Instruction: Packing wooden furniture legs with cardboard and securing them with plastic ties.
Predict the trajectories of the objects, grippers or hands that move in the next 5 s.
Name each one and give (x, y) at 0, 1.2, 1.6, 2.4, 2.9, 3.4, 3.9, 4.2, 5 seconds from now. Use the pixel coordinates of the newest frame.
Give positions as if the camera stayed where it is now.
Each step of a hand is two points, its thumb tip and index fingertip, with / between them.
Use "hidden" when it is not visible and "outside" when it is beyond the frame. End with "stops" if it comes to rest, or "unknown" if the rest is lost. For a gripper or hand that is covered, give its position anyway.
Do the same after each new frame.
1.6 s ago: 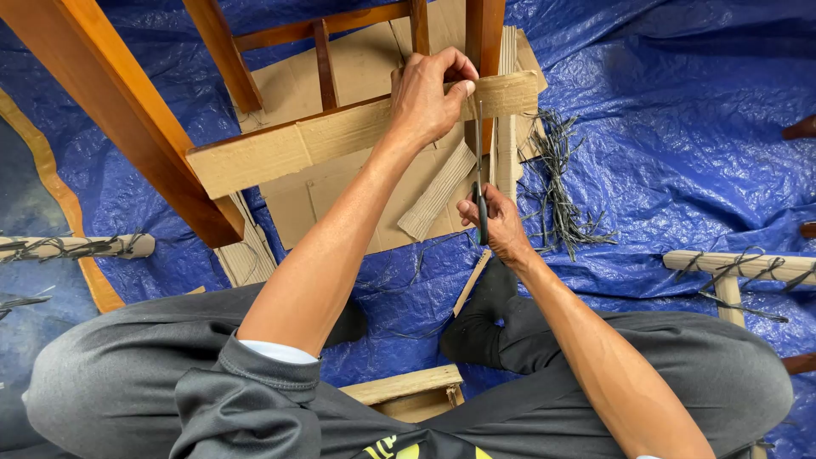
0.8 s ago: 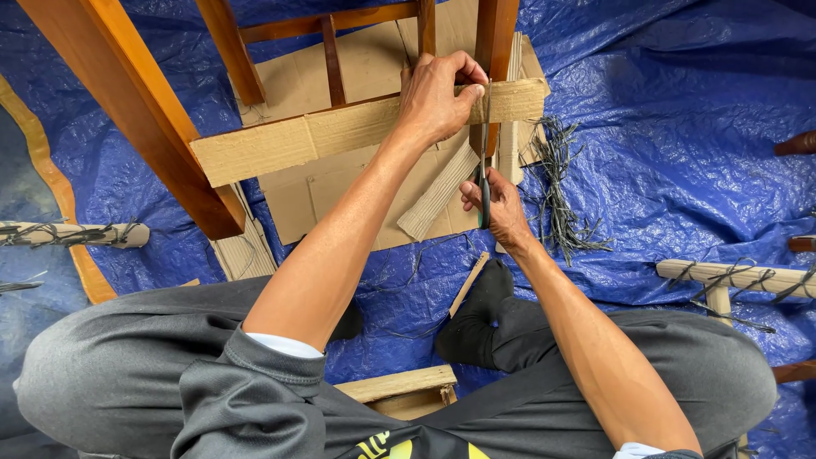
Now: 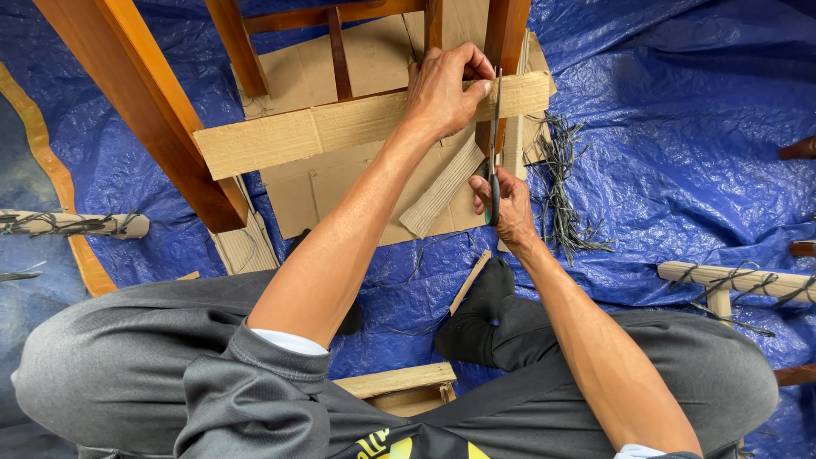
long cardboard strip: (372, 120) (375, 122) (375, 122) (345, 125) (348, 133) (349, 127) (358, 125) (359, 130) (364, 124)
green-handled scissors: (495, 156) (495, 145) (496, 143) (539, 154) (568, 211) (557, 218) (518, 209) stops
left hand: (489, 86)/(486, 77) (491, 94)/(488, 87) (491, 95)/(489, 88) (491, 95)/(489, 87) (491, 87)/(484, 78) (492, 85)/(488, 75) (491, 82)/(492, 76) (486, 83)/(489, 76) (322, 152)/(353, 99)
right hand: (471, 179)/(475, 188) (472, 167)/(471, 175) (471, 163)/(473, 174) (507, 165)/(517, 182) (555, 226)/(580, 236) (536, 243)/(545, 241) (508, 213)/(522, 213) (477, 123)/(467, 127) (484, 91)/(482, 99)

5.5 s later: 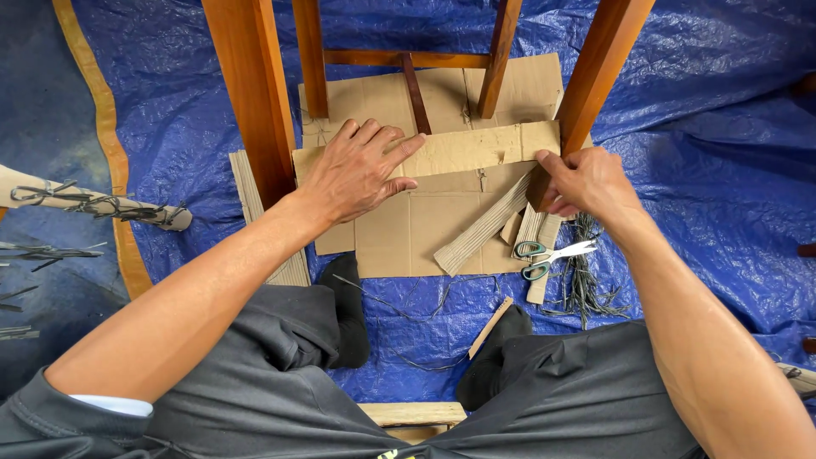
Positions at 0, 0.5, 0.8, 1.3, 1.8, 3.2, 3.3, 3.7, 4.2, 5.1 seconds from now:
left hand: (416, 188)/(421, 136) (410, 185)/(423, 139) (408, 183)/(420, 136) (411, 181)/(413, 130) (411, 176)/(409, 140) (395, 187)/(371, 146) (379, 183)/(364, 153) (356, 147)/(358, 156) (432, 189)/(407, 125) (438, 178)/(412, 142)
right hand: (542, 148)/(549, 182) (510, 165)/(512, 130) (508, 177)/(511, 129) (508, 176)/(509, 126) (508, 170)/(510, 129) (500, 176)/(517, 143) (516, 169)/(521, 143) (516, 149)/(515, 141) (524, 146)/(518, 137) (495, 155)/(507, 142)

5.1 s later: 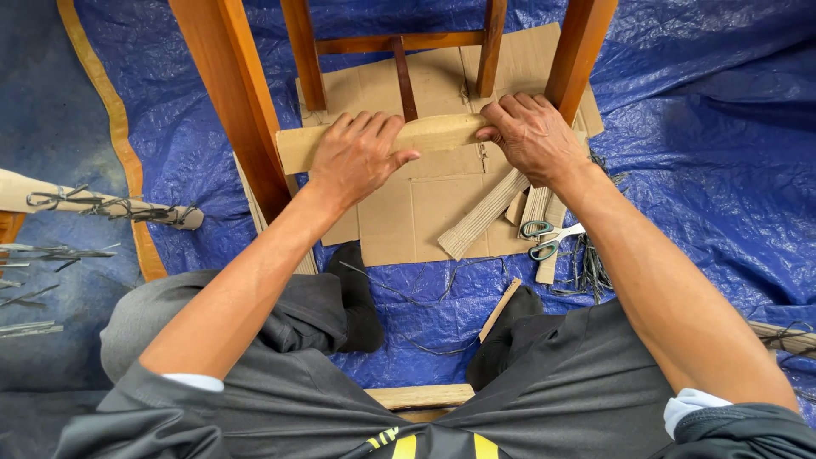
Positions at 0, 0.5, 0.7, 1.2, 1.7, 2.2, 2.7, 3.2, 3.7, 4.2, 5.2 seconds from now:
long cardboard strip: (418, 135) (413, 133) (413, 131) (413, 133) (411, 131) (406, 124) (410, 119) (412, 123) (409, 135) (417, 122) (432, 187)
green-handled scissors: (556, 235) (556, 235) (556, 235) (556, 235) (556, 235) (556, 235) (562, 219) (556, 232) (555, 241) (662, 201) (559, 182)
bundle of black plastic ties: (589, 258) (589, 258) (589, 258) (589, 258) (589, 258) (589, 258) (589, 258) (589, 258) (589, 258) (647, 155) (529, 159)
left hand: (421, 157)/(393, 123) (391, 158)/(341, 142) (390, 157)/(340, 140) (410, 148)/(403, 120) (409, 142)/(401, 120) (410, 135)/(398, 114) (410, 132)/(398, 109) (412, 141)/(397, 100) (405, 144)/(399, 123) (385, 142)/(385, 127) (411, 198)/(407, 191)
right hand: (478, 131)/(491, 116) (469, 138)/(496, 119) (454, 145)/(463, 88) (444, 150)/(437, 113) (458, 149)/(456, 101) (584, 210)/(585, 210) (539, 228)/(550, 230) (536, 234)/(569, 246) (551, 230)/(545, 249) (642, 194)/(664, 187) (541, 188)/(564, 175)

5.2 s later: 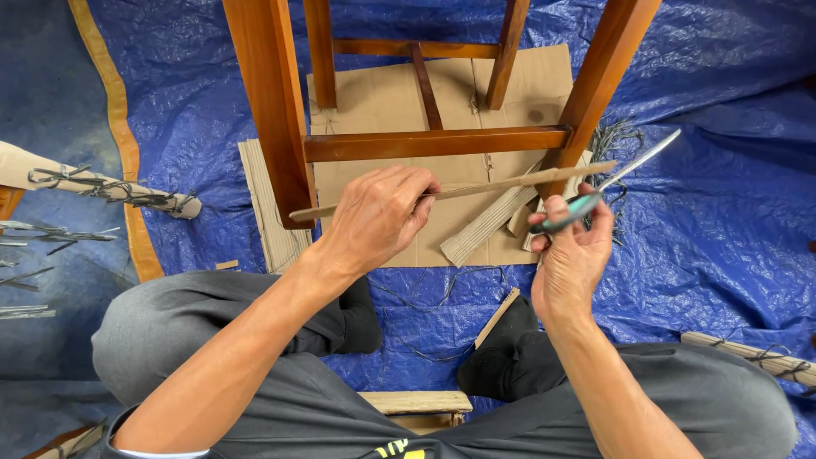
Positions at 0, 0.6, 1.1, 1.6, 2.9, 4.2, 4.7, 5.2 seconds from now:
long cardboard strip: (453, 191) (438, 231) (429, 216) (456, 166) (447, 180) (439, 172) (435, 171) (446, 183)
green-handled scissors: (599, 189) (616, 169) (487, 203) (481, 205) (440, 211) (432, 221) (402, 251) (398, 243)
left hand: (431, 201)/(428, 194) (417, 223)/(432, 213) (438, 207)/(440, 164) (425, 199)/(432, 202) (420, 178)/(423, 186) (402, 199)/(402, 190) (402, 205)/(397, 193) (412, 220)/(392, 189)
right hand: (554, 200)/(574, 189) (583, 185)/(632, 176) (449, 263)/(464, 226) (486, 237)/(502, 206) (477, 276)/(467, 250) (468, 277)/(457, 248) (430, 304)/(424, 270) (424, 297)/(421, 268)

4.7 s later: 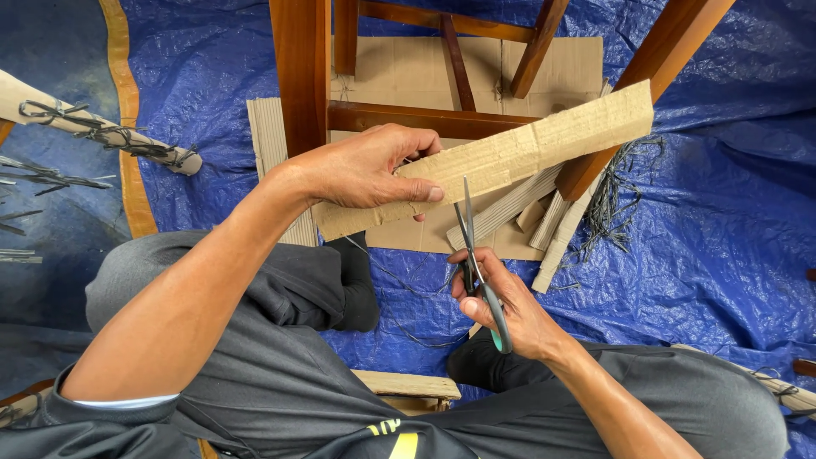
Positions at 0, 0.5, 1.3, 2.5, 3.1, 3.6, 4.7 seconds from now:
long cardboard strip: (485, 163) (493, 177) (494, 186) (508, 192) (521, 132) (438, 137) (493, 131)
green-handled scissors: (473, 261) (469, 254) (470, 251) (485, 256) (604, 225) (634, 267) (595, 268)
left hand: (446, 197)/(437, 182) (451, 213)/(430, 175) (453, 218)/(433, 183) (457, 218)/(439, 189) (468, 201)/(481, 167) (472, 216)/(472, 200) (518, 180)/(511, 182)
right hand: (458, 304)/(450, 265) (454, 296)/(447, 262) (456, 293)/(450, 267) (486, 301)/(474, 261) (588, 253)/(627, 218) (618, 271)/(654, 287) (611, 156)/(604, 155)

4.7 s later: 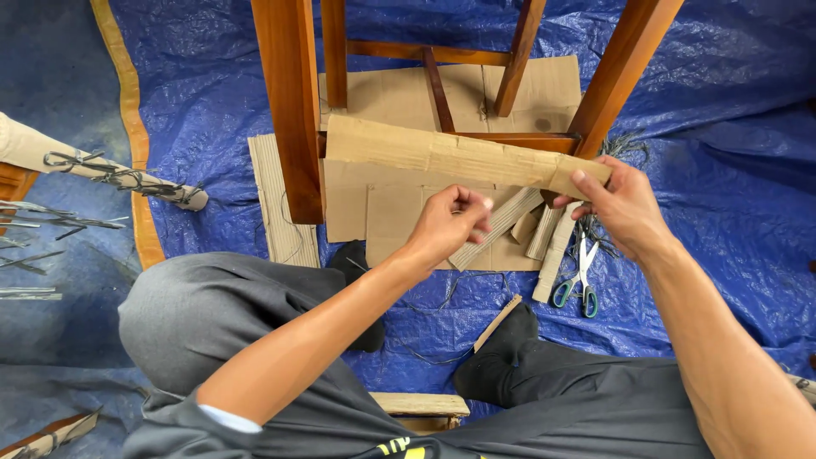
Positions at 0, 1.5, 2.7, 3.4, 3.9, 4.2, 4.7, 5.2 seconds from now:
long cardboard strip: (467, 157) (439, 151) (447, 155) (448, 152) (448, 143) (445, 138) (437, 146) (437, 149)
left hand: (490, 200)/(485, 202) (408, 168)/(396, 137) (456, 165)/(454, 141) (446, 172)/(403, 149) (450, 165)/(401, 139) (446, 159)/(398, 137) (435, 165)/(387, 149) (435, 170)/(388, 150)
right hand: (575, 172)/(570, 171) (514, 173)/(537, 131) (498, 171)/(504, 141) (497, 168)/(505, 137) (647, 154)/(653, 143) (648, 224)/(647, 221) (609, 169)/(614, 166) (586, 167)/(585, 175)

